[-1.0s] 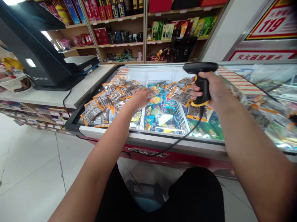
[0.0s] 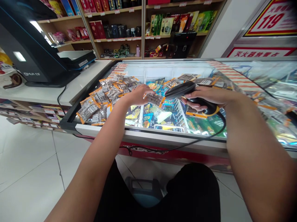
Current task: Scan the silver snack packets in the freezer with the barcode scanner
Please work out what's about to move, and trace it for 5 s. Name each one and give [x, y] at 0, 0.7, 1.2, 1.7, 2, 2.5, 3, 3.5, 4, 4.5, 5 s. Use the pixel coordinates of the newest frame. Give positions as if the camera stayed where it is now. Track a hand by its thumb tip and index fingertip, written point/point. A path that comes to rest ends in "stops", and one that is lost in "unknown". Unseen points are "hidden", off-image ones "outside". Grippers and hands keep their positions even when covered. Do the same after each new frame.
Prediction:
black barcode scanner: [193, 88] [200, 77] [194, 80] [190, 87] [188, 94] [187, 95] [188, 94] [199, 76] [198, 77] [199, 77] [194, 82]
silver snack packet with orange edges: [155, 99] [176, 93] [174, 93] hidden hidden hidden hidden hidden hidden hidden hidden
silver snack packet with orange edges: hidden hidden hidden [148, 96] [149, 98] [151, 98] [150, 98] [159, 96] [170, 97] [170, 97] hidden
silver snack packet with orange edges: hidden hidden hidden hidden hidden hidden hidden hidden hidden [142, 101] [154, 100]
left hand: [146, 100]/[156, 94] [174, 103]/[172, 92] [125, 108]/[126, 105] [150, 100]/[152, 94] [150, 104]/[153, 95] [150, 107]/[150, 95] [153, 105]/[152, 95] [153, 105]/[158, 99] [149, 96]/[148, 87] [132, 103]/[144, 98] [160, 111]/[157, 105]

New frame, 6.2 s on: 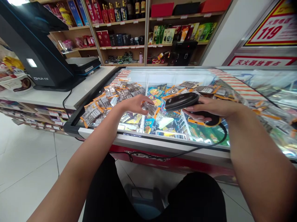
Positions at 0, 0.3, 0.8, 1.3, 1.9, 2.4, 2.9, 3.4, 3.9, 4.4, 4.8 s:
black barcode scanner: [189, 105] [198, 91] [196, 90] [194, 92] [193, 94] [191, 99] [189, 104] [193, 95] [194, 94] [193, 98] [191, 100]
silver snack packet with orange edges: [151, 110] [174, 101] hidden hidden hidden hidden hidden hidden hidden hidden hidden
silver snack packet with orange edges: hidden [148, 96] [150, 97] [143, 97] [149, 106] [148, 109] [149, 109] [169, 106] hidden hidden hidden
silver snack packet with orange edges: hidden hidden hidden hidden hidden hidden hidden hidden hidden [153, 103] [153, 111]
left hand: [147, 112]/[155, 105] [151, 101]/[149, 93] [155, 101]/[151, 91] [144, 103]/[142, 99] [155, 110]/[154, 109] [144, 115]/[150, 101] [145, 116]/[150, 105] [155, 107]/[151, 100] [151, 99]/[148, 88] [150, 109]/[151, 100] [156, 116]/[152, 103]
right hand: [182, 109]/[189, 112] [188, 93]/[191, 99] [187, 92]/[188, 97] [184, 94]/[193, 99] [184, 96]/[190, 99] [183, 103]/[190, 108] [181, 108]/[192, 113] [184, 98]/[194, 104] [187, 96]/[196, 107] [186, 100]/[189, 107] [186, 102]/[187, 108]

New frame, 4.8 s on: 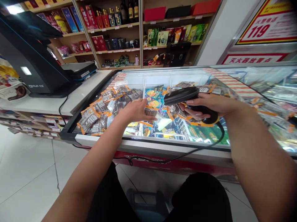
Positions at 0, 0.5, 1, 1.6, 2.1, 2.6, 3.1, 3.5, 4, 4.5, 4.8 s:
black barcode scanner: [188, 101] [188, 107] [190, 103] [191, 97] [190, 97] [189, 101] [189, 104] [189, 99] stops
silver snack packet with orange edges: [151, 113] [155, 115] [152, 107] [163, 106] hidden hidden hidden hidden hidden hidden hidden
silver snack packet with orange edges: hidden hidden hidden hidden [134, 93] [146, 101] [147, 108] [159, 106] hidden hidden hidden
silver snack packet with orange edges: hidden hidden hidden hidden hidden hidden hidden [136, 96] [157, 102] [161, 104] [161, 104]
left hand: [154, 118]/[150, 105] [145, 120]/[150, 110] [144, 113]/[143, 103] [168, 115]/[168, 102] [135, 97]/[135, 94] [140, 106]/[143, 98] [140, 112]/[148, 103] [139, 100]/[134, 95] [160, 106]/[157, 96] [139, 99]/[142, 98] [143, 106]/[140, 97]
right hand: [183, 103]/[185, 109] [181, 109]/[192, 114] [183, 107]/[187, 110] [184, 102]/[192, 108] [184, 101]/[189, 106] [182, 104]/[185, 108] [181, 107]/[187, 111] [181, 103]/[184, 107] [182, 103]/[183, 107] unknown

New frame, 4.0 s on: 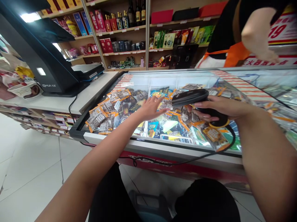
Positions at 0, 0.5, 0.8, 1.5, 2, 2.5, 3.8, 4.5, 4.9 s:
black barcode scanner: [197, 102] [198, 101] [198, 101] [200, 106] [200, 100] [198, 102] [197, 102] [198, 106] [198, 108]
silver snack packet with orange edges: hidden [145, 98] [149, 100] [153, 108] [158, 109] [158, 109] [158, 109] hidden hidden
silver snack packet with orange edges: hidden hidden hidden hidden hidden hidden [141, 97] [149, 106] [153, 112]
left hand: [166, 108]/[163, 98] [145, 101]/[147, 99] [149, 107]/[146, 99] [144, 111]/[155, 103] [150, 107]/[148, 101] [140, 98]/[133, 95] [142, 101]/[137, 96] [144, 112]/[152, 101] [144, 117]/[156, 108]

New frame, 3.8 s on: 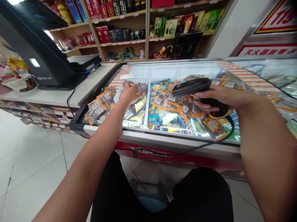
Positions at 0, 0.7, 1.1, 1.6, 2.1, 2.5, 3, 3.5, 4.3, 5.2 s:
black barcode scanner: [199, 92] [200, 96] [200, 98] [201, 91] [200, 92] [200, 92] [201, 92] [200, 93] [199, 99] [200, 93]
silver snack packet with orange edges: [141, 89] [149, 98] [153, 104] [160, 101] hidden hidden hidden hidden hidden hidden
silver snack packet with orange edges: hidden hidden hidden [148, 91] [157, 97] [157, 97] [157, 97] [157, 97] hidden hidden
silver snack packet with orange edges: hidden hidden hidden hidden [128, 86] [139, 89] [136, 90] [142, 97] [151, 107] [157, 99]
left hand: [142, 93]/[136, 88] [143, 104]/[152, 93] [144, 109]/[156, 100] [148, 97]/[146, 92] [133, 91]/[121, 87] [139, 95]/[136, 90] [136, 99]/[134, 90] [142, 105]/[143, 94] [148, 114]/[155, 104] [139, 94]/[133, 90]
right hand: [191, 96]/[192, 100] [195, 99]/[198, 104] [194, 101]/[199, 107] [193, 95]/[194, 101] [191, 96]/[193, 101] [192, 96]/[193, 101] [191, 96]/[192, 101] [192, 97]/[193, 103] [194, 102]/[195, 106] [192, 97]/[195, 102]

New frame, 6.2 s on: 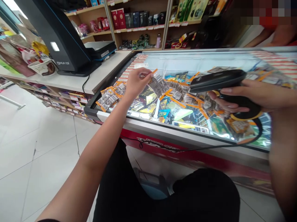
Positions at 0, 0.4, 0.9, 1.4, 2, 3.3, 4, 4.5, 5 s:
black barcode scanner: [226, 88] [223, 89] [233, 81] [255, 67] [258, 65] [248, 70] [237, 81] [241, 77] [253, 70]
silver snack packet with orange edges: [159, 84] [159, 87] [164, 88] [192, 89] hidden hidden hidden hidden hidden
silver snack packet with orange edges: hidden hidden hidden hidden [125, 89] [137, 84] [166, 79] [174, 94] [198, 99]
silver snack packet with orange edges: hidden hidden hidden hidden [177, 86] [177, 113] [177, 113] [183, 109] [204, 103]
left hand: [151, 74]/[151, 75] [153, 78]/[153, 79] [168, 96]/[162, 82] [189, 97]/[186, 83] [190, 99]/[180, 82] [135, 79]/[133, 74] [159, 70]/[158, 67] [176, 117]/[171, 98] [200, 106]/[189, 87]
right hand: [213, 92]/[221, 100] [211, 91]/[220, 99] [219, 83]/[225, 93] [239, 64]/[235, 76] [240, 63]/[235, 75] [233, 71]/[230, 81] [224, 84]/[224, 92] [225, 79]/[230, 87] [236, 69]/[236, 82]

